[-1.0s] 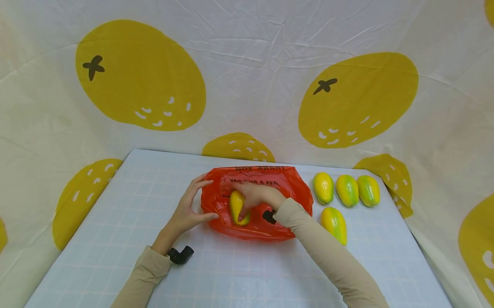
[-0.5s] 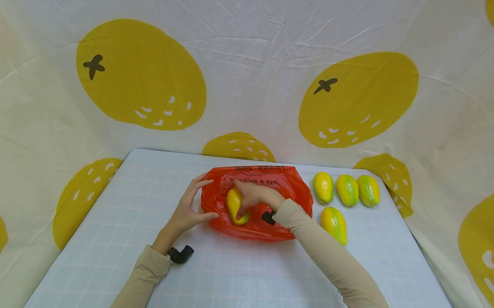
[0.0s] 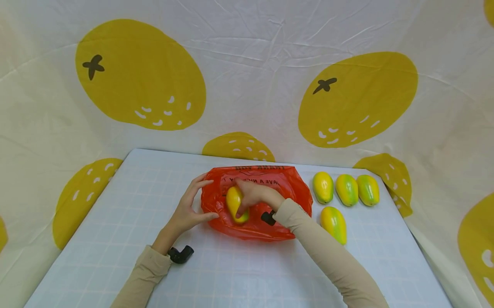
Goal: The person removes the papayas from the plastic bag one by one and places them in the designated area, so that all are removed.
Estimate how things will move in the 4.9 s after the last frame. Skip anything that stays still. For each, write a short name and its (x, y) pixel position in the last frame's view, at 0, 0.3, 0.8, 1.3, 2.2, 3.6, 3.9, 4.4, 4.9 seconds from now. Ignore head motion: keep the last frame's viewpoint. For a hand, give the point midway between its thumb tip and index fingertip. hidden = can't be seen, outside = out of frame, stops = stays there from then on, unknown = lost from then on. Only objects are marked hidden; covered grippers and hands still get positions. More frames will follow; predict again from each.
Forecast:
yellow-green papaya: (236, 204) (236, 203) (238, 197) (243, 194) (259, 188) (317, 193) (334, 193) (359, 196) (367, 203)
right hand: (232, 201) (231, 200) (233, 195) (237, 192) (258, 184) (318, 189) (333, 189) (360, 191) (371, 200)

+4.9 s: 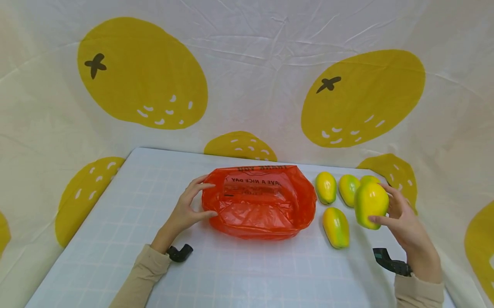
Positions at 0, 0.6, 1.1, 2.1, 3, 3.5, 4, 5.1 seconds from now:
yellow-green papaya: (371, 204) (373, 215) (369, 225) (363, 229) stops
right hand: (375, 202) (376, 209) (370, 220) (366, 226) (365, 225) (366, 224) (366, 225) (380, 211)

